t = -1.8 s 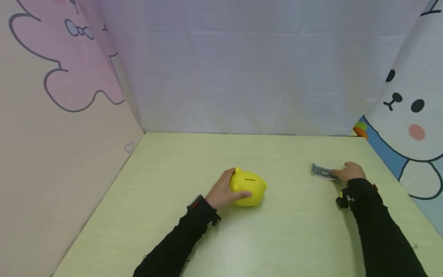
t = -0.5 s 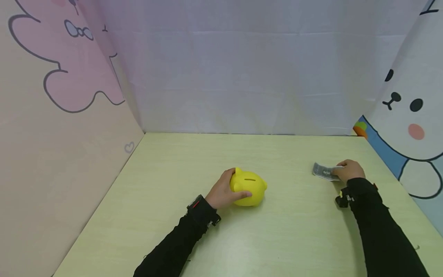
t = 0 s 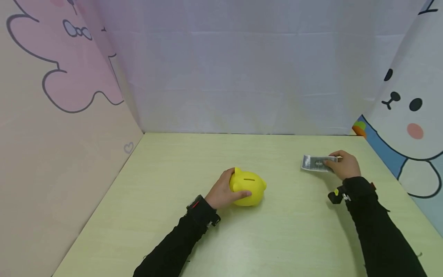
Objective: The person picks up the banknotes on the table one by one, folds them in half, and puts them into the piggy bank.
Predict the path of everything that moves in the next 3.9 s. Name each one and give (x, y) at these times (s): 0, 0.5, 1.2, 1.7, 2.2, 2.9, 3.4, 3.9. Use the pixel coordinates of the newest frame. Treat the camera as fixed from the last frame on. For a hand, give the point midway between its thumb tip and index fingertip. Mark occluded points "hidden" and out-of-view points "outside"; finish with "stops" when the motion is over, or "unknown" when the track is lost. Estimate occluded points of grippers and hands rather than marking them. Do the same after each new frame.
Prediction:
grey-green banknote: (320, 163) (310, 158) (277, 156) (256, 160) (249, 164) (245, 163) (245, 162) (249, 159)
left hand: (242, 180) (243, 176) (247, 163) (246, 161) (241, 163) (235, 164) (234, 164) (230, 150)
right hand: (327, 159) (316, 153) (285, 152) (264, 156) (257, 160) (259, 160) (260, 161) (264, 160)

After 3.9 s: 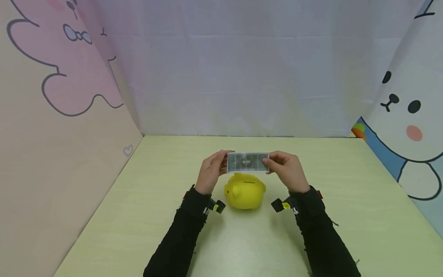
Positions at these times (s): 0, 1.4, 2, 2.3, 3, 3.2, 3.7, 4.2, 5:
left hand: (230, 153) (247, 166) (247, 168) (247, 168) (246, 169) (246, 168) (242, 163) (241, 163) (244, 166)
right hand: (263, 162) (258, 164) (255, 162) (257, 160) (254, 165) stops

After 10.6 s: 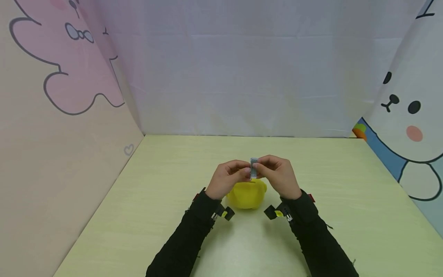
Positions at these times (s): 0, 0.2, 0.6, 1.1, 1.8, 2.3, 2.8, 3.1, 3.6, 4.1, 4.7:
left hand: (250, 168) (250, 168) (250, 170) (249, 170) (250, 171) (249, 172) (248, 167) (245, 161) (245, 170) (246, 176) (246, 178)

